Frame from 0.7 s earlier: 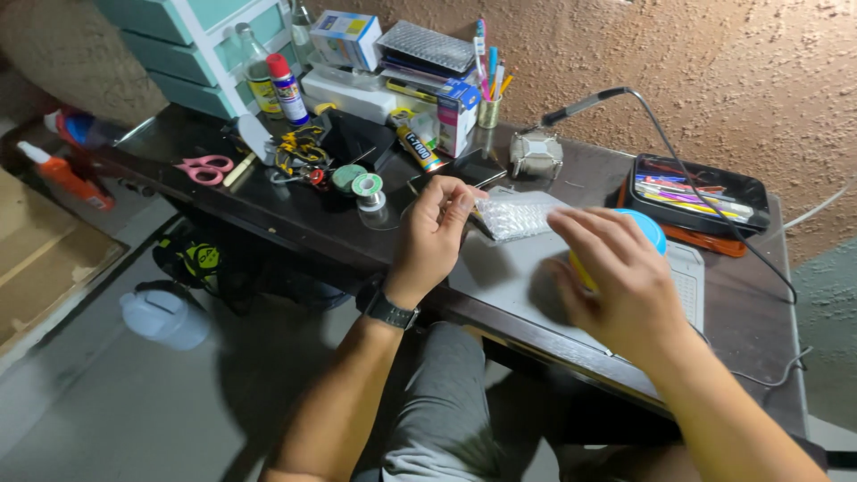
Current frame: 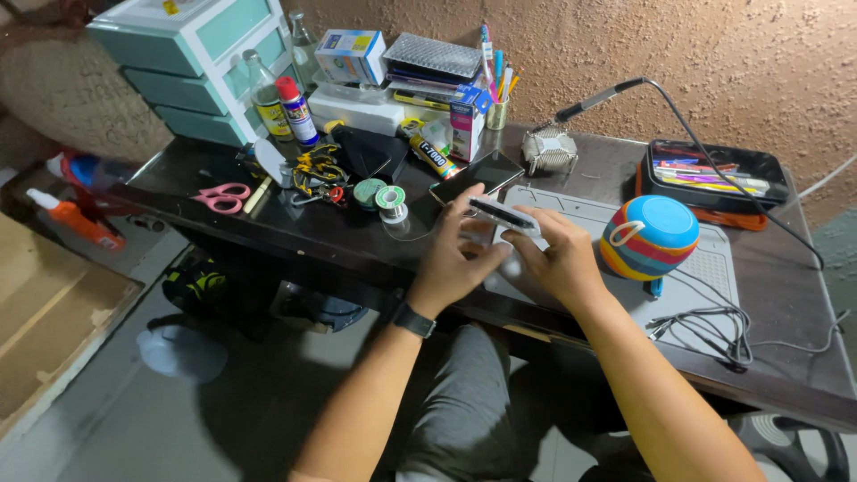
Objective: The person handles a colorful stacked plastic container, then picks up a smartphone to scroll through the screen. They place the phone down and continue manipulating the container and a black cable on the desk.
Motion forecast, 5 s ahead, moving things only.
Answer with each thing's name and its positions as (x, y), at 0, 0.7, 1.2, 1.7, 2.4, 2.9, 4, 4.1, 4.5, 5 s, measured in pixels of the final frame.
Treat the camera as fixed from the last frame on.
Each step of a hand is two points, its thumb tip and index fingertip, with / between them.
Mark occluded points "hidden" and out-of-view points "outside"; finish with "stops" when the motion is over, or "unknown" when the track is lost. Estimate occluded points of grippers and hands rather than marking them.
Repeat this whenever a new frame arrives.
bubble-wrap pouch with phone part: (506, 220) (492, 237) (506, 245) (511, 249) (427, 132) (413, 28) (430, 60) stops
left hand: (507, 249)/(478, 188) (538, 251)/(486, 206) (539, 258)/(489, 203) (543, 264)/(497, 202) (415, 124)/(416, 126) (419, 25)/(414, 35) (492, 236)/(492, 236) (489, 241)/(489, 232) (479, 233)/(487, 228) (494, 238)/(489, 259)
right hand: (505, 231)/(507, 216) (521, 247)/(512, 212) (515, 251)/(509, 222) (512, 247)/(509, 220) (530, 231)/(540, 204) (518, 237)/(515, 227) (504, 256)/(502, 260) (514, 258)/(502, 253) (513, 256)/(522, 262) (509, 250)/(514, 245)

